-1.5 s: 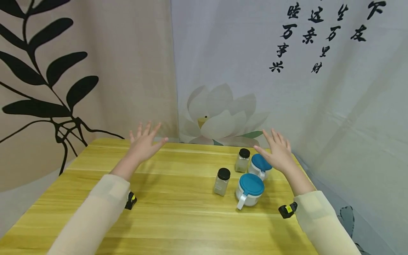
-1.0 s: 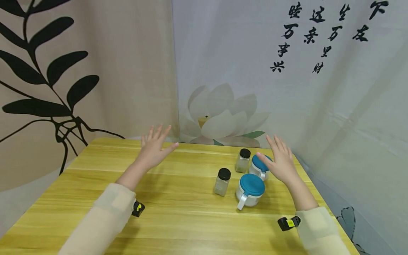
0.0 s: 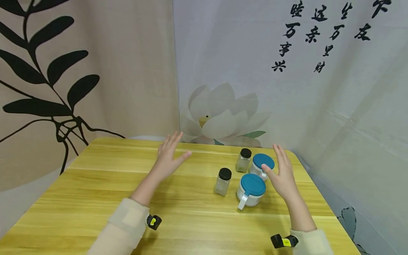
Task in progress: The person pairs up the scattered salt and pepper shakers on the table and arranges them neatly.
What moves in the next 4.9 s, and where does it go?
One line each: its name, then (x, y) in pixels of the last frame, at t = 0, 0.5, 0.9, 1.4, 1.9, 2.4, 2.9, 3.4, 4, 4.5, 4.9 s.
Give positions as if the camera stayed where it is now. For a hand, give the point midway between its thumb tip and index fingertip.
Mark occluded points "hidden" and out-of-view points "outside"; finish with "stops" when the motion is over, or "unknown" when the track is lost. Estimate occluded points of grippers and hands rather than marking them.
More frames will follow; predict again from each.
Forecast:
right hand: (264, 153) (265, 160) (266, 165) (265, 169) (260, 173) (256, 177) (254, 181) (252, 182) stops

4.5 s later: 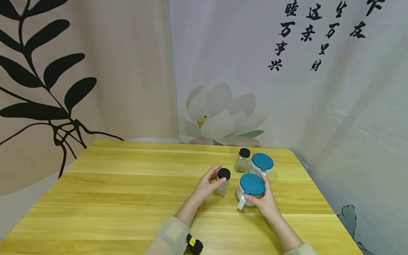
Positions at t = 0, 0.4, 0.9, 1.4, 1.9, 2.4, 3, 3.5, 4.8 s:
glass shaker with black cap: (222, 182) (222, 182) (222, 183) (222, 183) (221, 184) (221, 184) (219, 182) (218, 180) (210, 181)
left hand: (220, 171) (220, 171) (221, 171) (221, 173) (220, 173) (220, 173) (219, 171) (217, 171) (209, 171)
right hand: (249, 183) (250, 184) (250, 184) (249, 184) (249, 185) (249, 185) (249, 185) (249, 184) (242, 180)

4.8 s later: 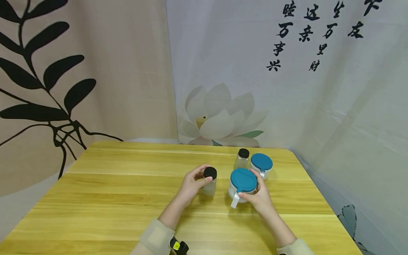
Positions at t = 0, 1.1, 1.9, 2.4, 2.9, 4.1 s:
glass shaker with black cap: (209, 181) (197, 183) (188, 184) (183, 185) (178, 186) (161, 191)
white seasoning jar with blue lid: (242, 186) (231, 186) (222, 186) (217, 186) (211, 187) (195, 190)
left hand: (208, 172) (195, 174) (186, 175) (180, 177) (176, 178) (157, 181)
right hand: (241, 180) (230, 180) (220, 179) (214, 180) (209, 180) (192, 184)

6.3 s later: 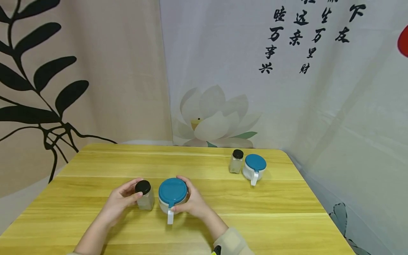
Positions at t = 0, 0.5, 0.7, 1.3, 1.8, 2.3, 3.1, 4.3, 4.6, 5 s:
left hand: (140, 186) (139, 187) (138, 187) (138, 186) (138, 186) (138, 186) (136, 185) (135, 181) (135, 178) (133, 175)

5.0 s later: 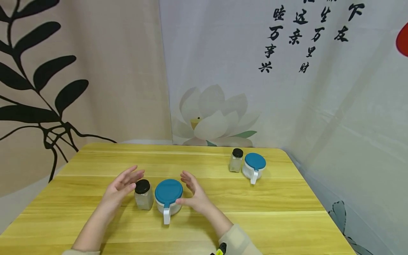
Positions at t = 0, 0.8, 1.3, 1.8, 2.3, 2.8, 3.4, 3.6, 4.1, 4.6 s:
left hand: (133, 174) (137, 168) (144, 166) (150, 166) (158, 164) (164, 164) (176, 163) (180, 162) (189, 161) (199, 162)
right hand: (176, 183) (186, 181) (198, 174) (207, 168) (216, 164) (223, 161) (233, 158) (236, 157) (243, 156) (251, 155)

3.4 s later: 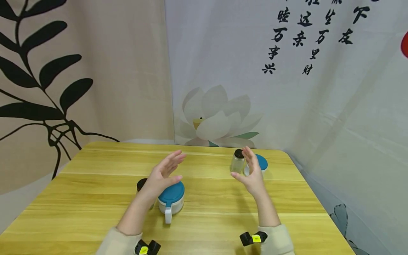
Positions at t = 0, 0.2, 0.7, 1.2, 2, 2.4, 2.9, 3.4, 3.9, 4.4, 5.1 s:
left hand: (179, 162) (183, 162) (192, 161) (201, 162) (213, 164) (217, 164) (222, 164) (224, 162) (227, 159) (229, 154) (229, 154)
right hand: (235, 159) (238, 158) (245, 157) (253, 156) (263, 156) (267, 158) (268, 159) stops

